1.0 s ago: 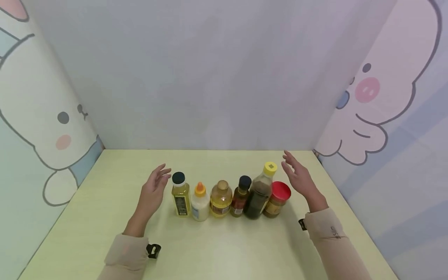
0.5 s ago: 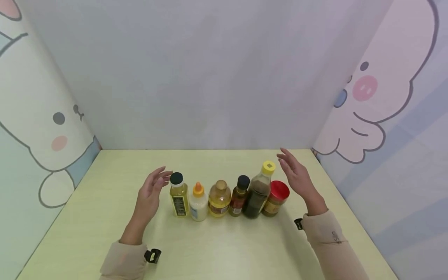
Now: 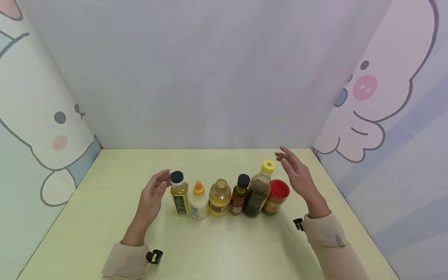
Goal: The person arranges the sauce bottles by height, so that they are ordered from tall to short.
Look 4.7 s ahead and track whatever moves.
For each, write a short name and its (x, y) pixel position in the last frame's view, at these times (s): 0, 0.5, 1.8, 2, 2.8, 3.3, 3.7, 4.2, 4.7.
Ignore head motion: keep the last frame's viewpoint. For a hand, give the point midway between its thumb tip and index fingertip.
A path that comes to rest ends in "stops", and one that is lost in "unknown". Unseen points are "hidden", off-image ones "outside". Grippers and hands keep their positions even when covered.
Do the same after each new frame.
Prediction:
tall dark sauce bottle with yellow cap: (258, 191) (258, 191) (258, 191) (258, 191) (258, 191) (258, 192) (259, 190) (259, 183) (257, 174)
left hand: (164, 178) (169, 180) (177, 178) stops
right hand: (283, 155) (280, 158) (268, 167) (268, 167) (268, 168) (268, 167) (268, 164) (268, 154) (264, 144)

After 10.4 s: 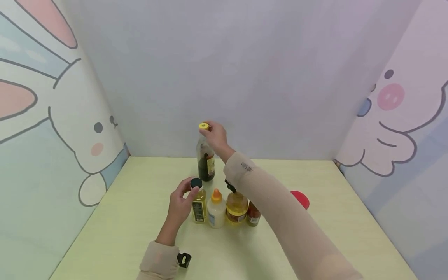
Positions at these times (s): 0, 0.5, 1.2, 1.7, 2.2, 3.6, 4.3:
right hand: (199, 125) (199, 127) (196, 130) (197, 131) (197, 131) (207, 130) (215, 130)

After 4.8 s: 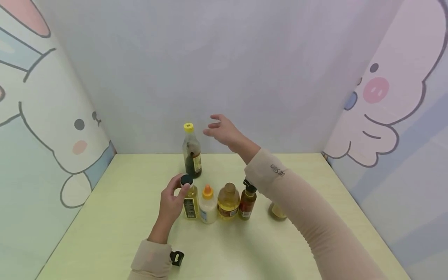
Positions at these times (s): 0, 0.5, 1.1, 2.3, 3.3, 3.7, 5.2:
right hand: (206, 122) (214, 128) (227, 136) (250, 159) (252, 176) (251, 182) (251, 187)

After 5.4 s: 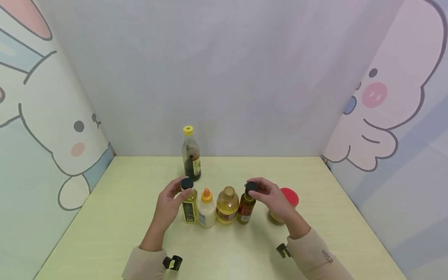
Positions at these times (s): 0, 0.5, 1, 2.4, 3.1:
square olive oil bottle with black cap: (190, 202) (190, 201) (190, 198) (192, 187) (198, 178)
left hand: (188, 186) (188, 185) (188, 180) (191, 166) (196, 158)

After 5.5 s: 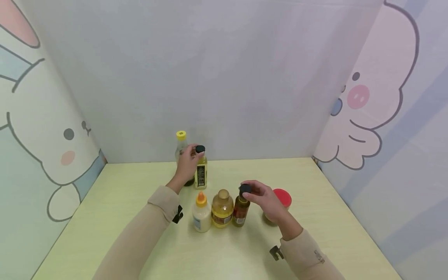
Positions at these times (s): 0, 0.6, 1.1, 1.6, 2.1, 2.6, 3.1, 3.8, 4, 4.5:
left hand: (200, 149) (200, 146) (200, 144) (200, 143) (198, 143) (198, 143) (198, 143) (198, 147) (198, 149) (196, 159)

